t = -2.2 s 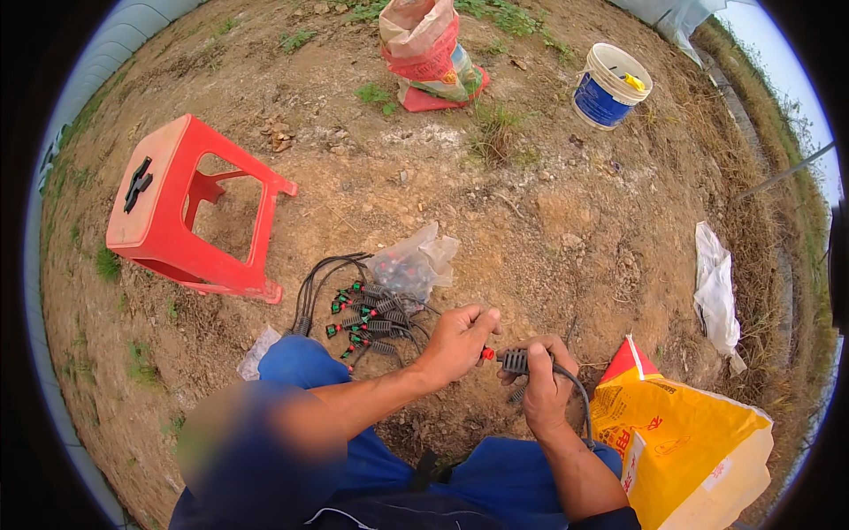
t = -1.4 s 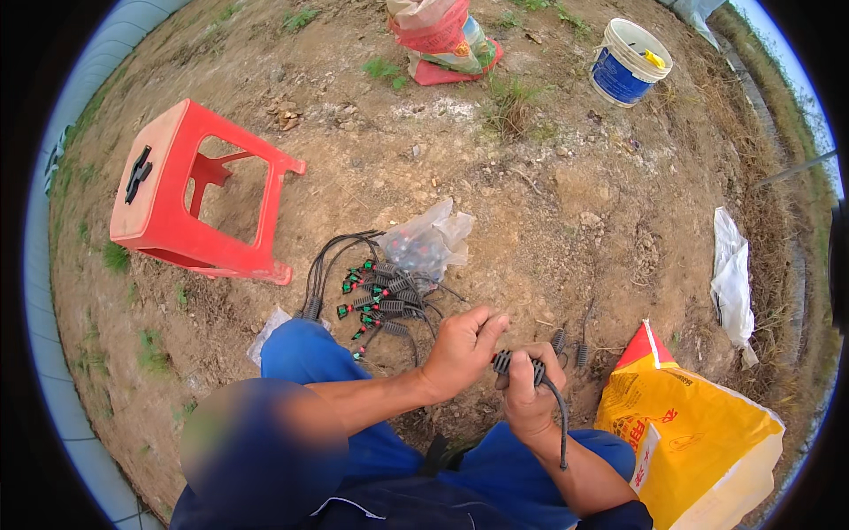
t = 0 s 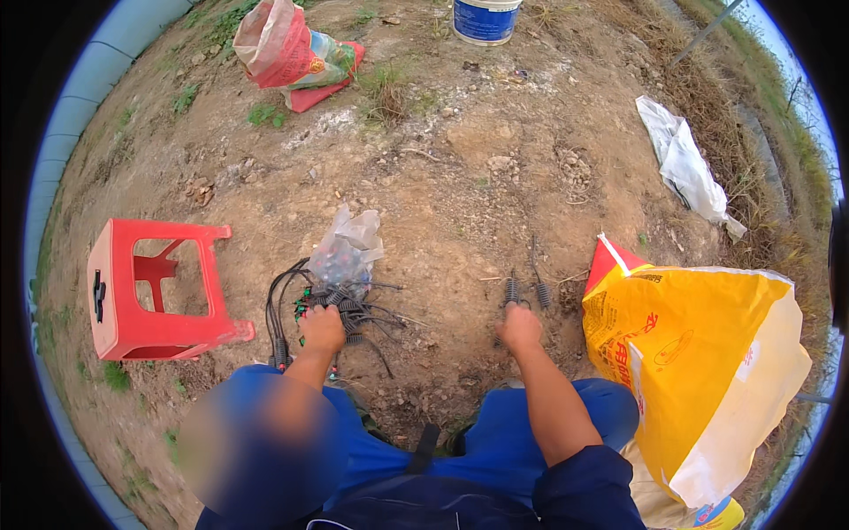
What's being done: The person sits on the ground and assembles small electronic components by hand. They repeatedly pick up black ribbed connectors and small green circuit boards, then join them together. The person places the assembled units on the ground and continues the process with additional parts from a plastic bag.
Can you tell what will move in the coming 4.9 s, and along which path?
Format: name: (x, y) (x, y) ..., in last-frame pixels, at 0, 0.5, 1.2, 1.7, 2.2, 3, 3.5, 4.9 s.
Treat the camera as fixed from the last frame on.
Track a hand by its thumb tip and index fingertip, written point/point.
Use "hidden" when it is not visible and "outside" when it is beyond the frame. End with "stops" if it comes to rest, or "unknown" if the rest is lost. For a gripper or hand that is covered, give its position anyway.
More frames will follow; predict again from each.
clear plastic bag of nozzles: (345, 252) (345, 252) (345, 252) (398, 295) (397, 291) (405, 292) (405, 286) (399, 287)
left hand: (341, 325)/(329, 312) (374, 320)/(385, 287) (392, 288)/(390, 267) (383, 333)/(381, 330) (379, 332)/(382, 330) (388, 287)/(379, 288) (388, 280)/(374, 290) (382, 283)/(371, 285)
right hand: (498, 325)/(508, 316) (507, 320)/(529, 309) (514, 318)/(528, 310) (423, 300)/(416, 298) (402, 307)/(421, 285) (431, 295)/(431, 293) (452, 279)/(457, 270) (402, 293)/(399, 279)

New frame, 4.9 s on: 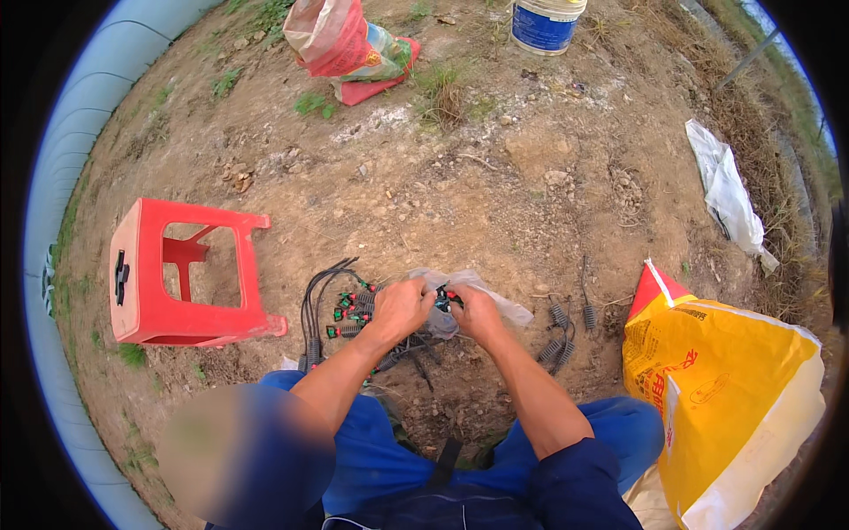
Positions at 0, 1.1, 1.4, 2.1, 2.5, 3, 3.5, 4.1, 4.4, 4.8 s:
clear plastic bag of nozzles: (454, 299) (471, 315) stops
black ribbed connector with tube: (549, 350) (549, 350) (549, 350) (549, 350) (549, 350) (543, 340) (534, 326) (507, 317) (518, 350) (536, 336)
small red-tipped green nozzle: (444, 297) (527, 315) (532, 316) (528, 301) (510, 303) (494, 296) (467, 298) (467, 298) (446, 261) (470, 287)
left hand: (434, 292)/(421, 294) (490, 306)/(495, 295) (492, 304)/(497, 293) (487, 293)/(494, 283) (495, 311)/(496, 294) (491, 294)/(495, 295) (490, 292)/(493, 295) (496, 291)/(487, 303) (457, 233)/(446, 255) (465, 242)/(471, 273)
right hand: (451, 303)/(450, 288) (508, 317)/(519, 290) (509, 311)/(523, 288) (505, 309)/(519, 283) (494, 317)/(501, 300) (547, 349)/(546, 345) (541, 344)/(542, 320) (510, 335)/(499, 311) (518, 363)/(514, 333) (528, 346)/(522, 317)

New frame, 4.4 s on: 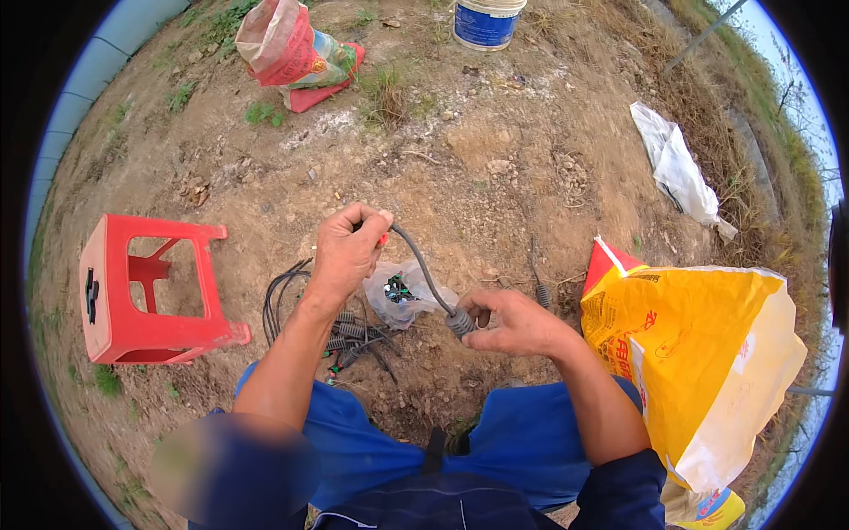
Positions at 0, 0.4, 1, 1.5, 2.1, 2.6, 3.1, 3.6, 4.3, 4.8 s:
black ribbed connector with tube: (460, 322) (473, 303) (471, 292) (458, 312) (434, 302) (370, 358) (340, 342) hidden hidden hidden
small red-tipped green nozzle: (379, 240) (403, 261) (430, 294) (424, 307) (409, 294) (350, 352) (317, 349) hidden hidden hidden
black ribbed connector with tube: (511, 295) (511, 295) (511, 295) (511, 295) (511, 295) (506, 294) (496, 287) (512, 301) (544, 251) (537, 244)
small red-tipped green nozzle: hidden hidden hidden hidden hidden hidden hidden hidden (416, 283) (395, 303)
left hand: (393, 218)/(385, 240) (402, 226)/(410, 255) (434, 253)/(434, 290) (436, 271)/(416, 308) (405, 268)/(392, 301) (365, 338)/(347, 350) (426, 304)/(420, 305) (405, 291)/(401, 287) (406, 265)/(421, 281) (394, 271)/(409, 296)
right hand: (467, 338)/(460, 311) (470, 317)/(462, 291) (460, 299)/(458, 282) (446, 307)/(445, 307) (418, 291)/(415, 297) (504, 303)/(517, 294) (498, 299)/(504, 285) (511, 315)/(497, 283) (548, 246)/(534, 227) (551, 234)/(530, 219)

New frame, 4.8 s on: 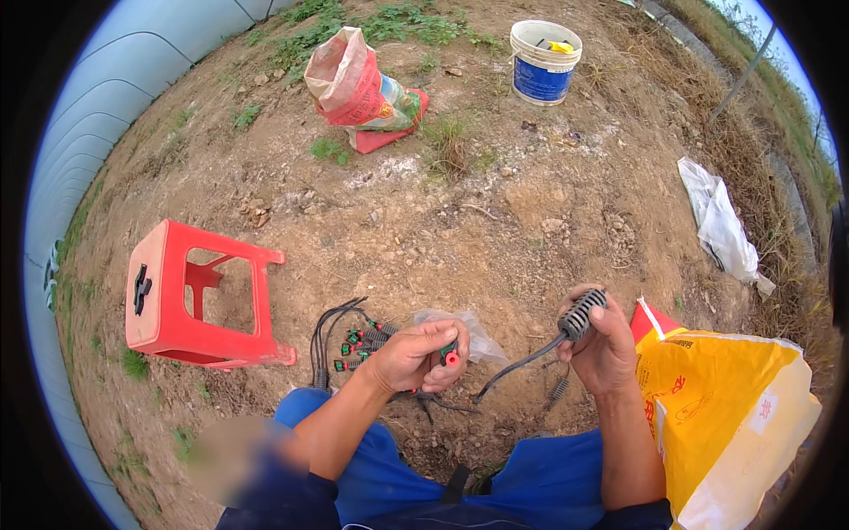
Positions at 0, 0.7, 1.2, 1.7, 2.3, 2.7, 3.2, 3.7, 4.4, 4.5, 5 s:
black ribbed connector with tube: (582, 314) (562, 311) (533, 333) (502, 356) (514, 359) (505, 367) (508, 363) (562, 324) (508, 352) (497, 356) (468, 374)
small red-tipped green nozzle: (450, 355) (438, 350) (434, 351) (459, 344) (474, 338) (467, 347) (470, 344) (470, 336) (465, 338) stops
left hand: (452, 327)/(463, 351) (443, 321)/(479, 326) (439, 320)/(475, 324) (453, 324)/(468, 315) (460, 336)/(468, 324) (453, 339)/(471, 329) (456, 337)/(472, 326) (463, 328)/(470, 331) (491, 345)/(498, 356) (483, 344)/(494, 350) (456, 324)/(464, 331)
right hand: (595, 306)/(578, 290) (575, 302)/(559, 289) (536, 325)/(524, 311) (469, 354)/(468, 352) (483, 354)/(492, 340) (470, 364)/(481, 346) (474, 361)/(484, 343) (575, 288)/(555, 293) (507, 329)/(498, 331) (482, 345)/(481, 344) (458, 372)/(457, 361)

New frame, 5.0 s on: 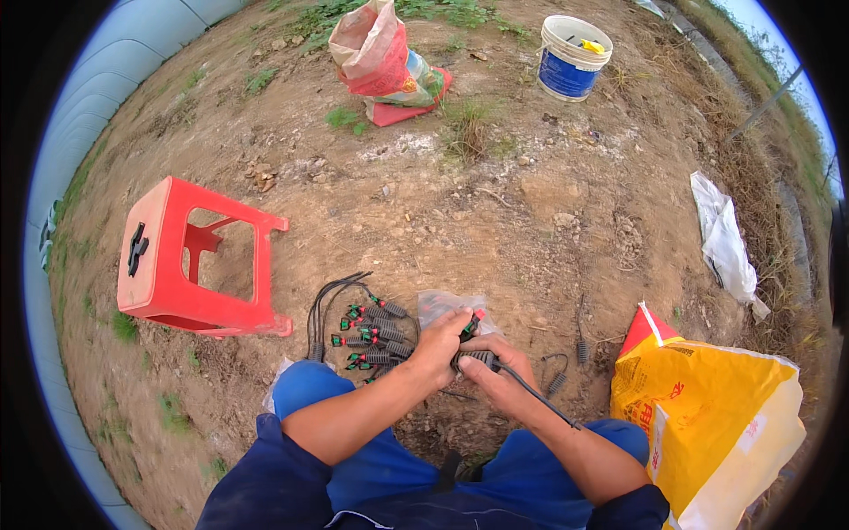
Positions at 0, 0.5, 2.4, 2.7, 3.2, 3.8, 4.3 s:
black ribbed connector with tube: (478, 360) (516, 339) (494, 339) (469, 362) (453, 372) (437, 383) (437, 383)
black ribbed connector with tube: (556, 383) (556, 383) (556, 383) (556, 383) (558, 375) (546, 359) (529, 361)
left hand: (468, 308)/(476, 316) (479, 302)/(482, 334) (483, 324)/(473, 333) (456, 359)/(451, 354) (462, 374)/(454, 362) (498, 345)/(509, 335) (506, 358)/(513, 351)
right hand: (469, 357)/(468, 346) (512, 333)/(505, 332) (500, 323)/(495, 327) (538, 364)/(547, 354) (551, 367)/(558, 362) (551, 375)/(535, 350) (529, 366)/(518, 357)

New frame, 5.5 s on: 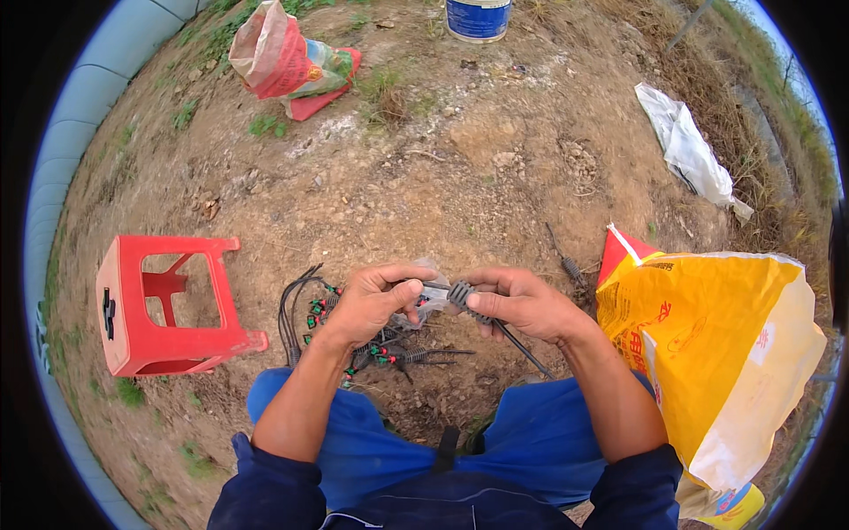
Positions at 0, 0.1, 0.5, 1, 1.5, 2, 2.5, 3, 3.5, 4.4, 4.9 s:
clear plastic bag of nozzles: (422, 294) (422, 294) (422, 294) (422, 294) (422, 294) (422, 294) (423, 284) (412, 271) stops
black ribbed connector with tube: (466, 298) (454, 301) (460, 291) (516, 296) (538, 298) (530, 308) (516, 308) (493, 292) (419, 315) (396, 326) (396, 327)
small red-tipped blue nozzle: hidden hidden hidden hidden hidden hidden hidden (422, 319) (388, 312) stops
left hand: (421, 284)/(432, 275) (433, 294)/(446, 283) (422, 276)/(428, 274) (413, 298)/(409, 291) (410, 278)/(407, 278) (400, 274)/(401, 275) (408, 279)/(404, 281) (420, 294)/(430, 293) (401, 291)/(418, 281) (393, 271)/(412, 268) (387, 266)/(413, 280)
right hand: (467, 301)/(453, 291) (461, 306)/(446, 296) (449, 295)/(439, 286) (481, 311)/(477, 289) (487, 321)/(484, 294) (481, 333)/(476, 308) (477, 330)/(468, 306) (470, 312)/(460, 293) (431, 331)/(426, 306) (402, 349)/(395, 294) (399, 351)/(392, 299)

